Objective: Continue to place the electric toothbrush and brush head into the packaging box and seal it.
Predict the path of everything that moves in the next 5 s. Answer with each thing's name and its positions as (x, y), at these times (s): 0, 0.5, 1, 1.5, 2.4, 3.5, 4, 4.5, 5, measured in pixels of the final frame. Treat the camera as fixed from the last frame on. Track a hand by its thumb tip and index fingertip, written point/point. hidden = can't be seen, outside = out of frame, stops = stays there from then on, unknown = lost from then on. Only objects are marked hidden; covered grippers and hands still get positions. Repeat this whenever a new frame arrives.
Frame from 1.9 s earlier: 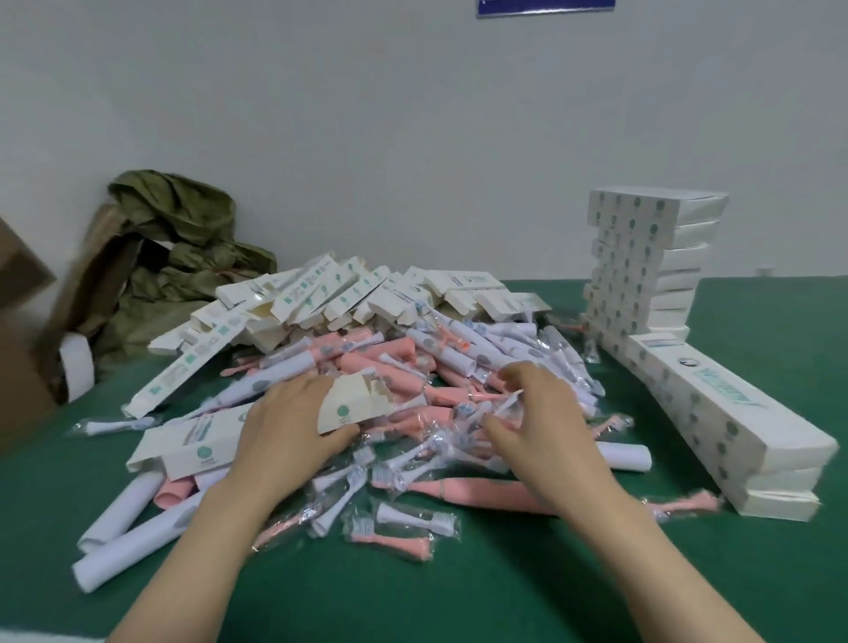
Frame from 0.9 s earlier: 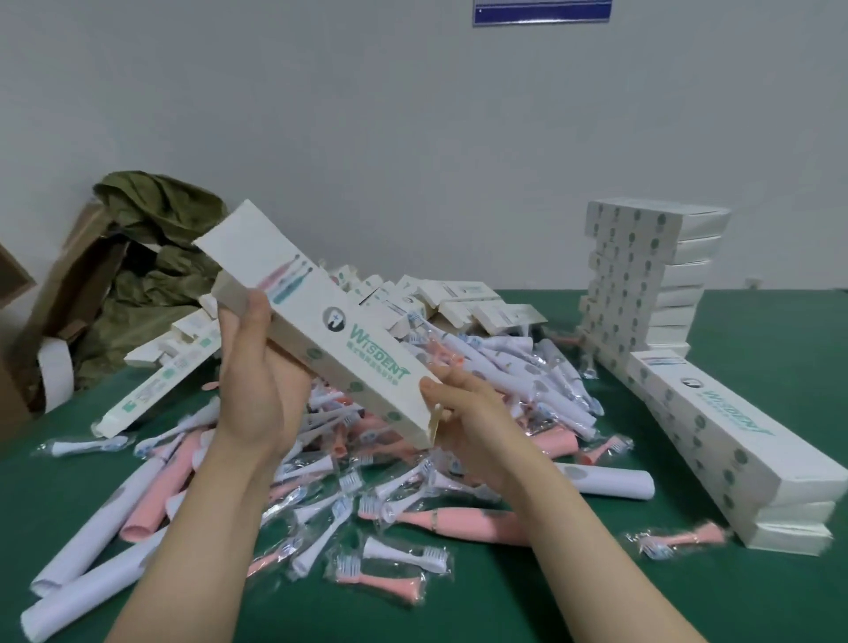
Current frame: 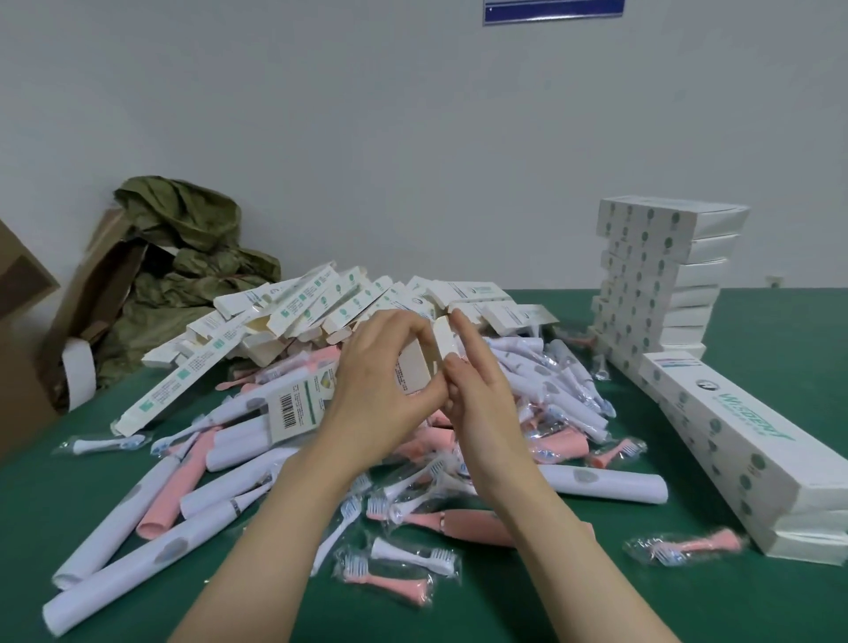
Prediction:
white Wisdent toothbrush box: (378, 378) (360, 386) (350, 344) (366, 377) (336, 390) (243, 388) (229, 434) (241, 424) (296, 401)
pink electric toothbrush: hidden hidden hidden hidden hidden (445, 419) (422, 423) (480, 329) (439, 333)
left hand: (449, 373)/(438, 336) (421, 389)/(403, 325) (330, 362)/(296, 284) (354, 385)/(324, 325) (434, 401)/(428, 344) (349, 388)/(324, 316) (334, 429)/(315, 368) (352, 411)/(328, 349) (409, 380)/(372, 310)
right hand: (446, 356)/(439, 301) (429, 359)/(429, 307) (449, 360)/(437, 363) (433, 362)/(435, 358) (434, 363)/(423, 371) (451, 361)/(438, 363) (442, 438)/(433, 427) (546, 300)/(554, 278) (495, 309)/(506, 282)

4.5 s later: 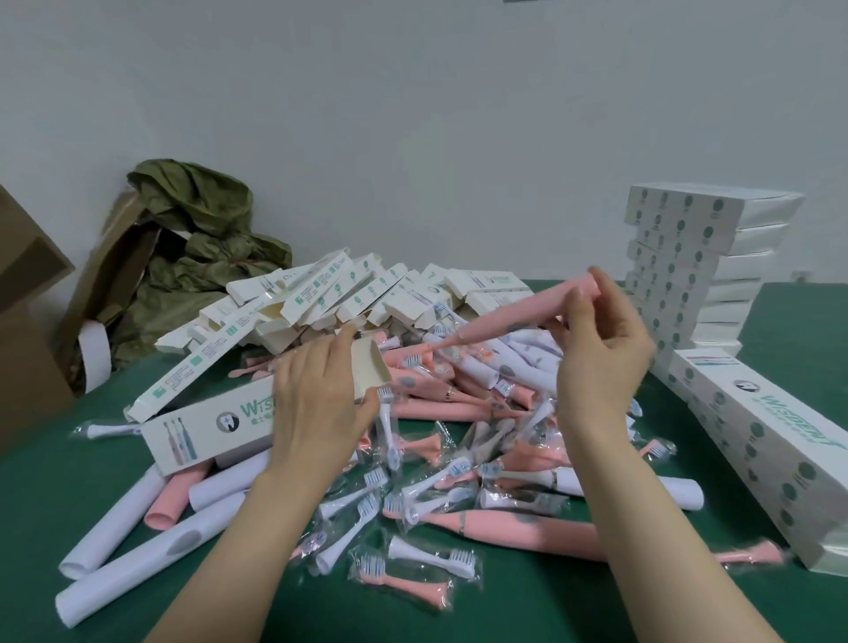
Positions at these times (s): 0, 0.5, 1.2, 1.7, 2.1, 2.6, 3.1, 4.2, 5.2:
white Wisdent toothbrush box: (258, 408) (314, 387) (281, 401) (287, 408) (308, 403) (303, 404) (297, 406) (314, 408) (311, 408)
pink electric toothbrush: (510, 317) (471, 320) (360, 357) (377, 373) hidden hidden hidden hidden hidden
wrapped pink brush head: hidden hidden hidden (448, 332) (432, 344) (393, 336) hidden hidden hidden
wrapped pink brush head: hidden hidden hidden hidden hidden hidden (434, 347) (417, 360) hidden
left hand: (371, 398)/(347, 333) (431, 368)/(395, 294) (374, 360)/(328, 290) (393, 381)/(361, 309) (406, 391)/(385, 317) (399, 378)/(374, 304) (398, 378)/(366, 303) (412, 394)/(396, 320) (406, 380)/(384, 312)
right hand: (583, 287)/(592, 264) (529, 296)/(545, 267) (439, 361)/(427, 360) (460, 344)/(451, 340) (426, 345)/(425, 341) (394, 343)/(403, 305) (454, 346)/(437, 340) (399, 366)/(397, 356) (403, 381)/(374, 372)

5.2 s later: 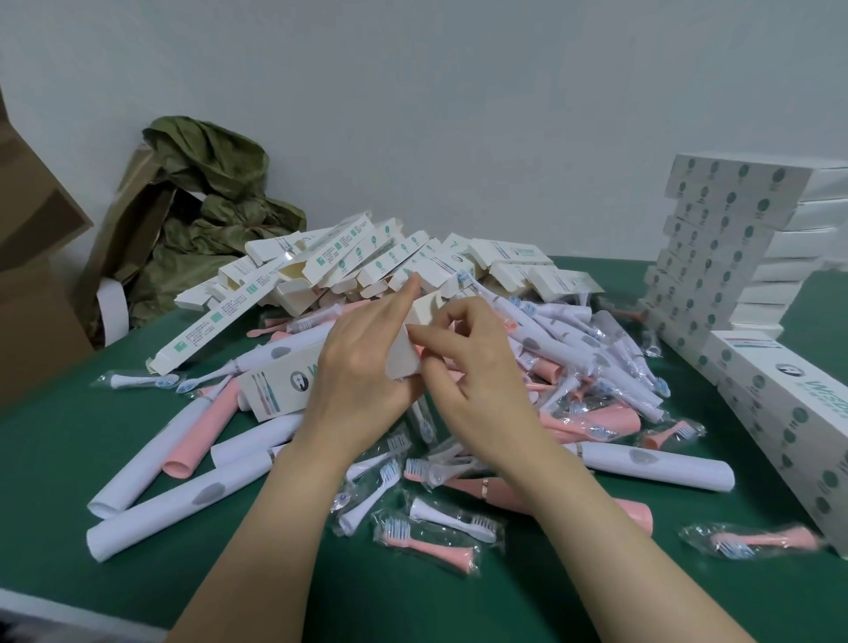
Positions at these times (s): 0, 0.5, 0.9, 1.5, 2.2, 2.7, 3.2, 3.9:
white Wisdent toothbrush box: (334, 371) (358, 367) (356, 363) (359, 362) (392, 353) (387, 348) (101, 276) outside
left hand: (432, 348)/(411, 277) (463, 400)/(440, 283) (480, 369)/(454, 312) (465, 369)/(442, 288) (456, 368)/(429, 307) (439, 365)/(421, 298) (154, 310)/(112, 275) (55, 462)/outside
right hand: (428, 349)/(398, 338) (490, 324)/(484, 359) (487, 323)/(471, 351) (450, 321)/(437, 282) (489, 316)/(480, 281) (471, 330)/(482, 281) (511, 337)/(505, 326) (473, 372)/(468, 348)

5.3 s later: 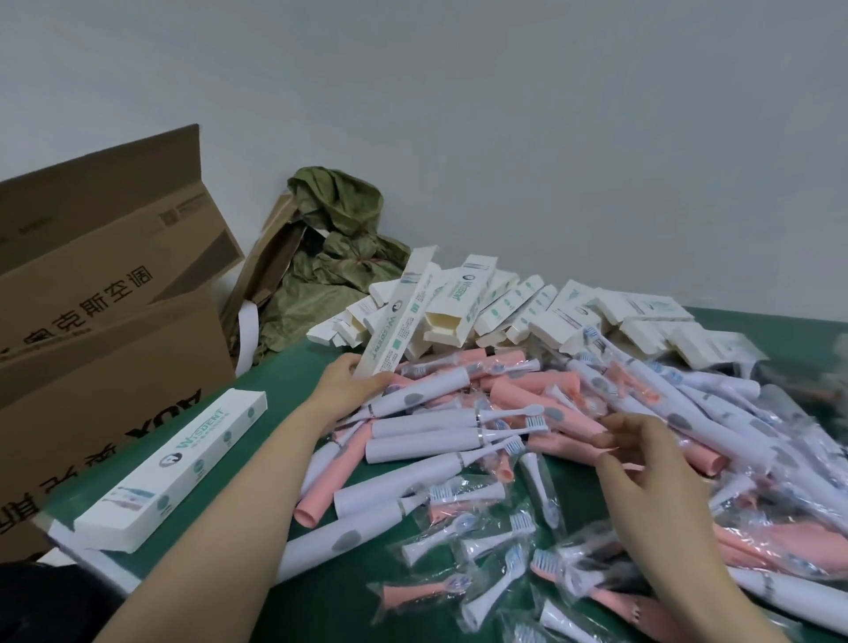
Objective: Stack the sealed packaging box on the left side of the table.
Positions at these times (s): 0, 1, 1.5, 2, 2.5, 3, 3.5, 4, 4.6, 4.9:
white Wisdent toothbrush box: (399, 316) (603, 369) (589, 328) (641, 343) (566, 324) (573, 322) (611, 310) (620, 302) (586, 333) (610, 319)
left hand: (395, 372)/(375, 359) (514, 395)/(511, 311) (547, 326)/(511, 264) (546, 393)/(558, 298) (523, 309)/(523, 272) (535, 292)/(545, 270) (627, 315)/(587, 243) (663, 333)/(644, 240) (642, 324)/(663, 287) (664, 326)/(655, 268)
right hand: (603, 451)/(598, 422) (671, 363)/(667, 364) (692, 346)/(668, 352) (610, 362)/(641, 319) (616, 405)/(595, 342) (636, 399)/(614, 331) (618, 393)/(627, 318) (687, 264)/(676, 196) (662, 312)/(659, 250) (699, 304)/(710, 230)

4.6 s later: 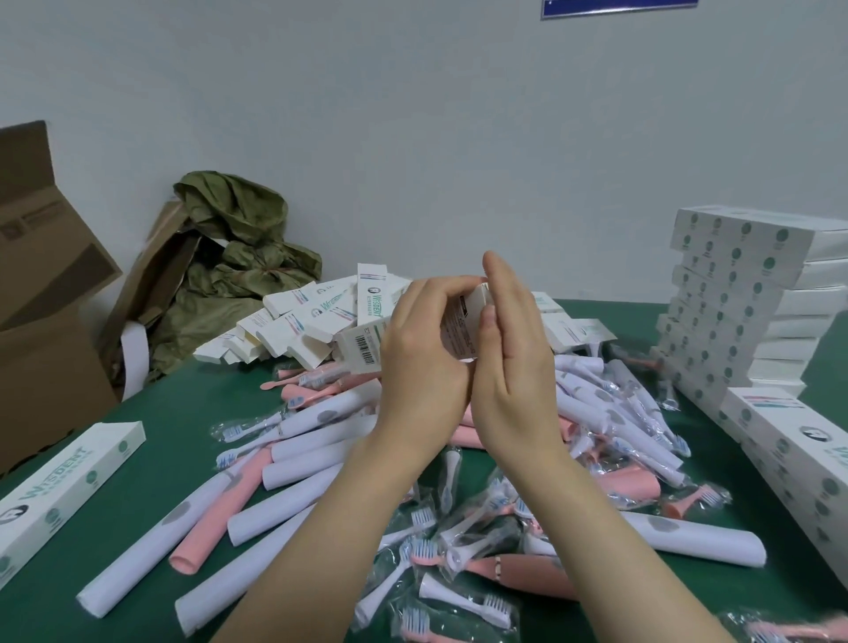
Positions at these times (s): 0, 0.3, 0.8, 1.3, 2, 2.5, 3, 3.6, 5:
white Wisdent toothbrush box: (424, 331) (438, 317) (446, 332) (423, 372) (433, 355) (292, 376) (308, 389) (308, 391) (319, 409)
pink electric toothbrush: (438, 410) (438, 410) (438, 410) (438, 410) (438, 410) (438, 410) (429, 405) (518, 324) (406, 399)
left hand: (477, 319)/(481, 287) (488, 319)/(473, 271) (370, 304)/(341, 278) (510, 348)/(509, 321) (495, 375)/(515, 316) (381, 371)/(380, 327) (386, 396)/(382, 350) (386, 382)/(373, 343) (409, 402)/(405, 356)
right hand: (485, 308)/(483, 255) (500, 300)/(509, 239) (525, 351)/(510, 354) (527, 331)/(501, 341) (513, 348)/(503, 351) (515, 415)/(504, 416) (462, 405)/(465, 390) (498, 331)/(505, 335) (419, 405)/(393, 388)

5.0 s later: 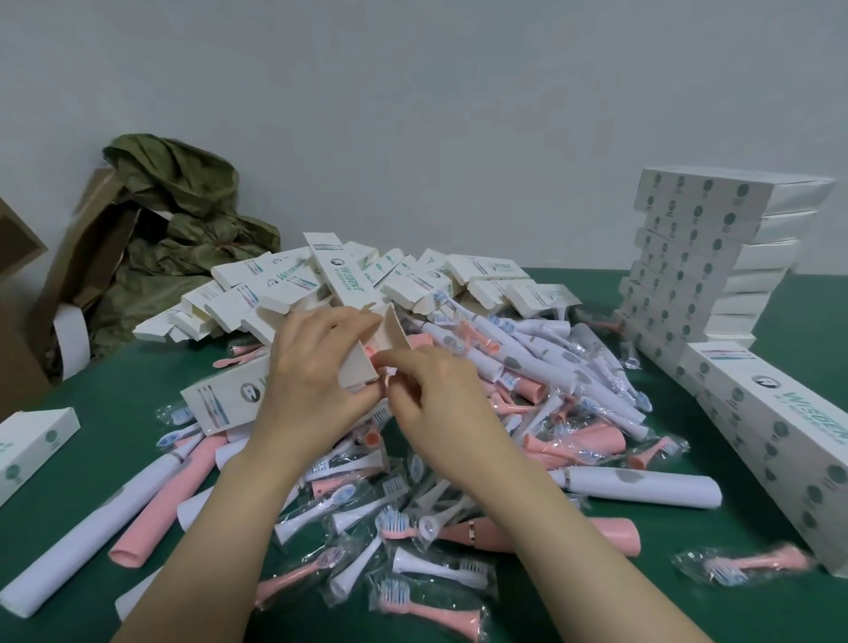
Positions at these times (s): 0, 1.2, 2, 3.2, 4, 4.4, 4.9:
white Wisdent toothbrush box: (281, 381) (291, 382) (292, 382) (291, 376) (287, 385) (304, 387) (300, 381)
wrapped pink brush head: hidden (430, 302) (390, 330) hidden hidden hidden hidden
left hand: (379, 369)/(373, 321) (393, 381)/(383, 323) (380, 387)/(371, 314) (391, 385)/(370, 305) (389, 383)/(370, 310) (398, 404)/(396, 326) (391, 384)/(381, 307)
right hand: (390, 371)/(361, 354) (417, 313)/(420, 317) (377, 333)/(372, 318) (462, 330)/(464, 326) (405, 349)/(394, 350) (397, 352)/(395, 344) (387, 333)/(384, 326)

